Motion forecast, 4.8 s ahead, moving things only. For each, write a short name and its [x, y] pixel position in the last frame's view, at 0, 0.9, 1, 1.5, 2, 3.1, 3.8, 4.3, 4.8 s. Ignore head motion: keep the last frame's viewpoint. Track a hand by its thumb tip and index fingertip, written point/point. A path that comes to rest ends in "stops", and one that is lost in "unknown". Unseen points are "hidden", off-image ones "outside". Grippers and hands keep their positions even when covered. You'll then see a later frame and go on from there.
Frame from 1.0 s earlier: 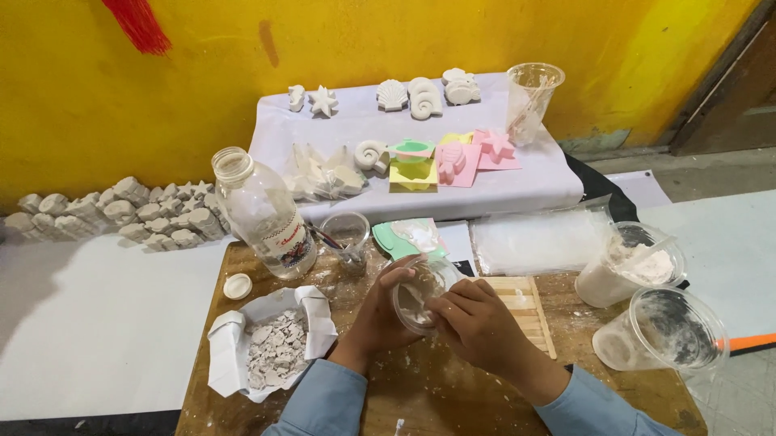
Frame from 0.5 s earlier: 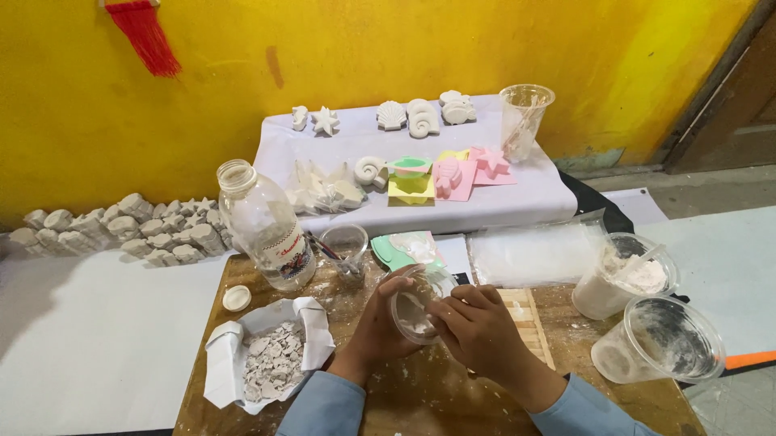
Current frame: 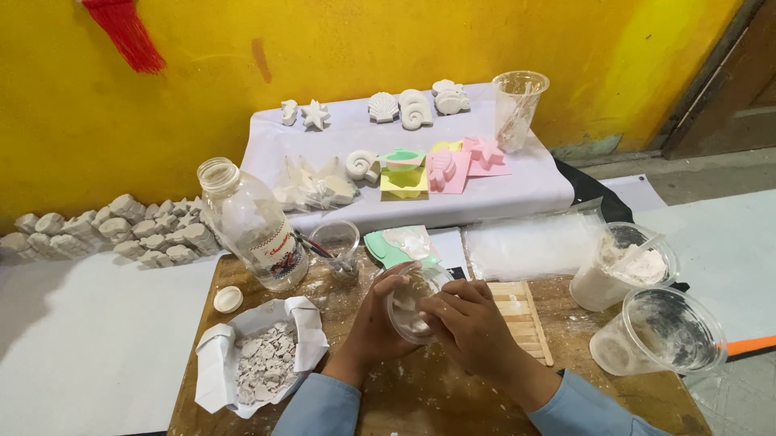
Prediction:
clear plastic mixing cup with plaster: [415, 305] [415, 309] [415, 308] [413, 308] [399, 295] [410, 288] stops
clear plastic spoon: [420, 314] [426, 309] [426, 308] [424, 309] [412, 301] [444, 274] [434, 276] [431, 272] [445, 265]
left hand: [435, 331]/[406, 282] [434, 343]/[413, 280] [433, 342]/[411, 280] [433, 339]/[410, 276] [427, 319]/[390, 262] [427, 330]/[398, 258] [418, 317]/[396, 259] [405, 305]/[401, 264] [425, 328]/[400, 261]
right hand: [425, 315]/[421, 305] [434, 323]/[423, 320] [432, 325]/[423, 323] [429, 320]/[418, 315] [409, 287]/[406, 291] [496, 231]/[471, 244] [442, 252]/[432, 267] [457, 240]/[443, 256] [501, 228]/[474, 242]

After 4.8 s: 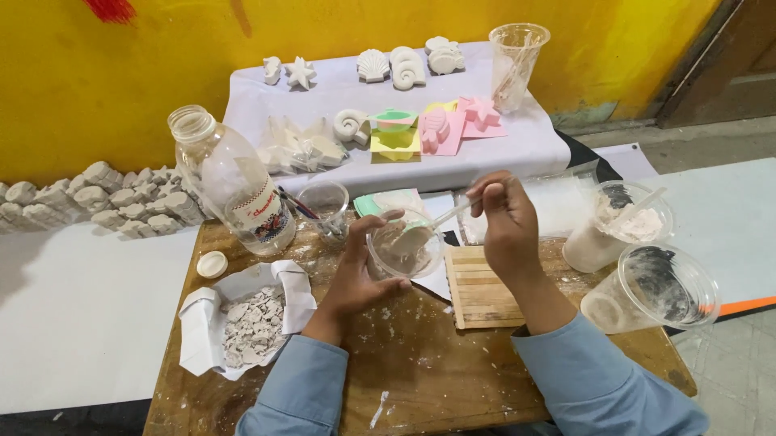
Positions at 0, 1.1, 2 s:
clear plastic mixing cup with plaster: [403, 249] [408, 259] [404, 277]
clear plastic spoon: [436, 223] [451, 250] [438, 256]
left hand: [416, 287]/[390, 221] [423, 303]/[400, 223] [397, 296]/[406, 226]
right hand: [496, 182]/[467, 199] [497, 199]/[478, 219] [457, 210]/[445, 235]

